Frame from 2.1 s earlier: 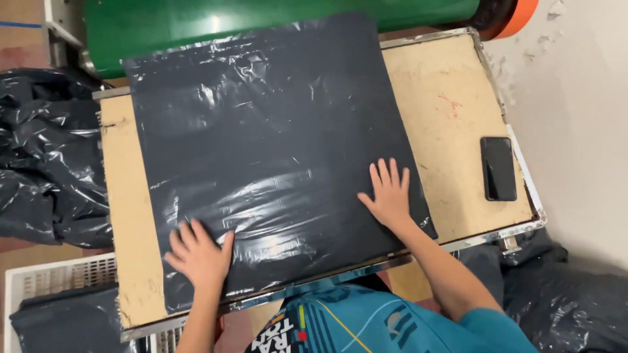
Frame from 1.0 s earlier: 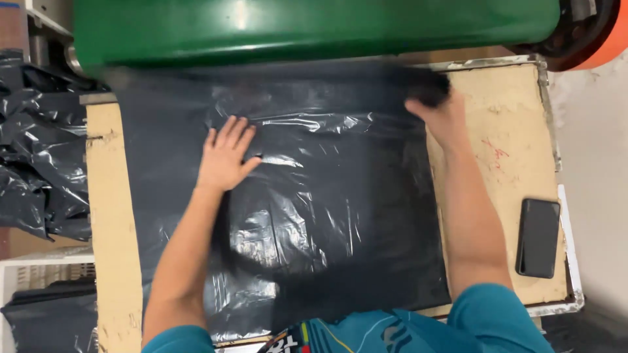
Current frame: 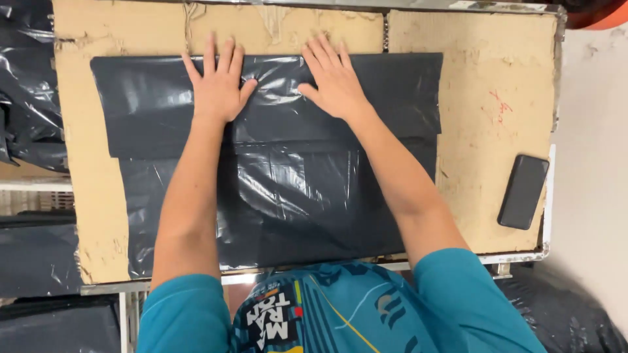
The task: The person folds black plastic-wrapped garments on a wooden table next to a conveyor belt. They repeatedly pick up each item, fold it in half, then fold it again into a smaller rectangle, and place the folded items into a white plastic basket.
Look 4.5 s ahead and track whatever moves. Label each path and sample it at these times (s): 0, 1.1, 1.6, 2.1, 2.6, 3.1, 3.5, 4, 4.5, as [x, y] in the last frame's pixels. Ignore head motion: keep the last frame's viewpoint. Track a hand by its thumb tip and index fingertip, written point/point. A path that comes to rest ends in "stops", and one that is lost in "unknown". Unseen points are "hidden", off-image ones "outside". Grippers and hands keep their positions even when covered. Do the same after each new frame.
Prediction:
black plastic bag stack: [275, 162] [280, 147] [284, 176] [283, 176] [284, 181] [291, 175] [295, 170] [333, 208] [360, 178]
left hand: [250, 79]/[236, 43] [97, 65]/[94, 61] [161, 235]/[163, 231] [200, 232]/[193, 221] [227, 198]/[199, 174] [188, 173]/[144, 148] [212, 237]/[214, 232] [283, 170]/[293, 196] [293, 177]/[283, 180]
right hand: [306, 85]/[310, 49] [426, 49]/[432, 44] [418, 211]/[416, 218] [363, 222]/[371, 204] [336, 180]/[357, 153] [380, 144]/[411, 121] [255, 245]/[251, 212] [322, 250]/[316, 242] [345, 242]/[343, 233]

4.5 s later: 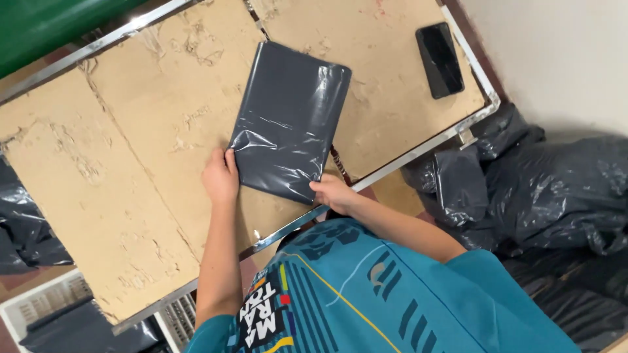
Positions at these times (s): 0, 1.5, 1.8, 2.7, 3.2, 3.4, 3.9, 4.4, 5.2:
black plastic bag stack: [289, 123] outside outside [72, 352] outside outside outside [71, 347] [71, 347]
left hand: [231, 150]/[228, 158] outside outside outside outside outside outside outside [236, 288]/[227, 275]
right hand: [305, 183]/[304, 179] [219, 341]/[188, 333] outside [106, 306]/[101, 302] [85, 338]/outside [114, 315]/[76, 348] [116, 331]/[99, 337] outside/[83, 349] [265, 169]/[264, 141]

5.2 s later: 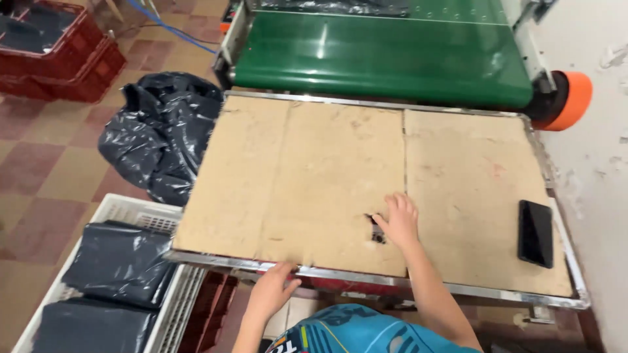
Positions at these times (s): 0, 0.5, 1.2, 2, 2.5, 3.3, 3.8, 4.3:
black plastic bag stack: [329, 7] [329, 7] [329, 7] [329, 7] [329, 7] [326, 37] [328, 88] [350, 173]
left hand: [298, 282]/[296, 268] [337, 249]/[333, 238] [296, 177]/[288, 167] [290, 175]/[286, 167] [317, 141]/[314, 140] [308, 94]/[312, 98] [280, 135]/[275, 143] [188, 221]/[161, 215]
right hand: [374, 215]/[385, 198] [386, 212]/[399, 193] [397, 197]/[418, 180] [394, 185]/[413, 173] [392, 184]/[412, 172] [394, 187]/[413, 172] [413, 180]/[446, 161] [461, 298]/[463, 292]

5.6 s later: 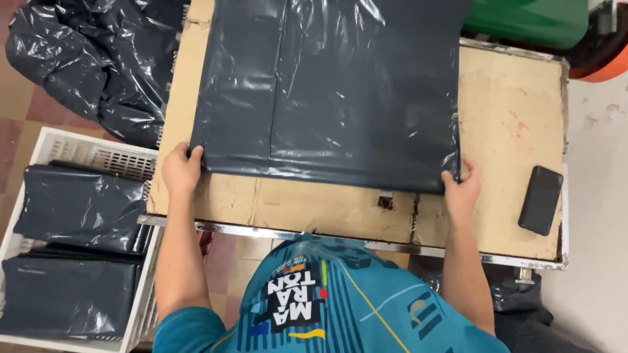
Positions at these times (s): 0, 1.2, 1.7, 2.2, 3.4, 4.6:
black plastic bag stack: [329, 83] [340, 93] [354, 83] [352, 89] [356, 90] [344, 110]
left hand: [200, 147]/[194, 149] [209, 160]/[204, 160] [237, 176]/[231, 167] [319, 113]/[318, 88] [270, 83]/[253, 84] [255, 50]/[252, 51]
right hand: [442, 173]/[464, 159] [434, 181]/[457, 164] [415, 192]/[428, 175] [347, 121]/[351, 99] [455, 84]/[447, 91] [413, 64]/[415, 63]

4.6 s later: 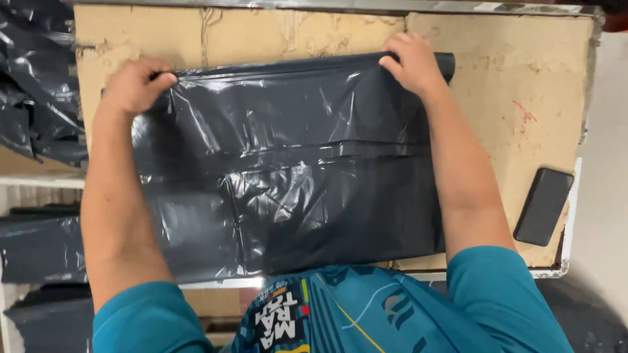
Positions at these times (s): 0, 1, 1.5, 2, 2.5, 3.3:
black plastic bag stack: [285, 167] [293, 148] [289, 179] [291, 184] [297, 178] [301, 179]
left hand: [172, 74]/[170, 73] [102, 69]/[91, 64] [151, 227]/[147, 228] [277, 220]/[267, 196] [263, 184]/[250, 157] [218, 241]/[221, 240]
right hand: [382, 57]/[386, 53] [455, 49]/[460, 44] [440, 218]/[432, 223] [297, 212]/[301, 193] [317, 172]/[332, 143] [267, 241]/[258, 214]

